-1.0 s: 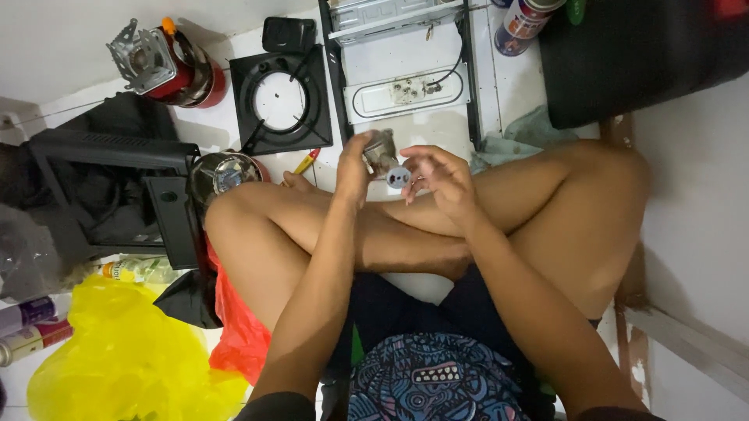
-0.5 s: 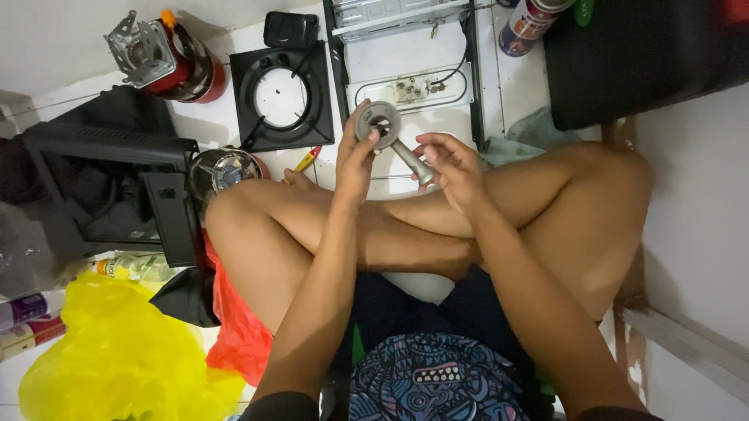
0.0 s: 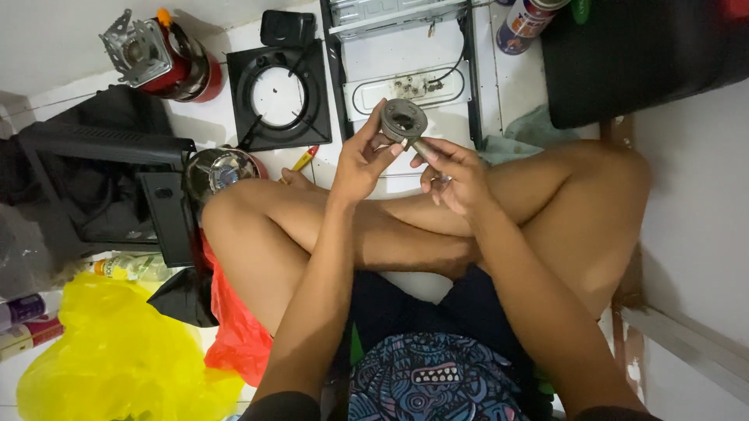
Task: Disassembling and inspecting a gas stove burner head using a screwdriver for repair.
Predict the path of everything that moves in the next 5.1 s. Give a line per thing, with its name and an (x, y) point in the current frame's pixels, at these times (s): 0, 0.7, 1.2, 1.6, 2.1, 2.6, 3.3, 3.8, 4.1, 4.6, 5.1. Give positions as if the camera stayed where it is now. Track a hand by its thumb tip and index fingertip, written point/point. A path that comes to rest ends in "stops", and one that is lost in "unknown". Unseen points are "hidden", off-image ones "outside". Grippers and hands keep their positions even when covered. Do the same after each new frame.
gray metal burner head with tube: (413, 137) (413, 138) (413, 139) (410, 145) (409, 147) (436, 155) (424, 161) (415, 160) (416, 160) (420, 151) (398, 136)
left hand: (400, 147)/(385, 102) (392, 146)/(381, 108) (397, 147)/(382, 104) (397, 149)/(382, 102) (402, 155)/(386, 110) (417, 188)/(410, 133) (421, 200)/(419, 157) (412, 183)/(415, 145) (412, 186)/(419, 146) (415, 178)/(406, 131) (399, 152)/(373, 103)
right hand: (431, 153)/(420, 142) (432, 154)/(419, 146) (435, 154)/(420, 145) (431, 158)/(415, 150) (434, 150)/(431, 134) (469, 119)/(479, 114) (451, 126)/(457, 116) (419, 159)/(439, 131) (424, 151)/(433, 139) (456, 130)/(474, 123) (437, 137)/(448, 132)

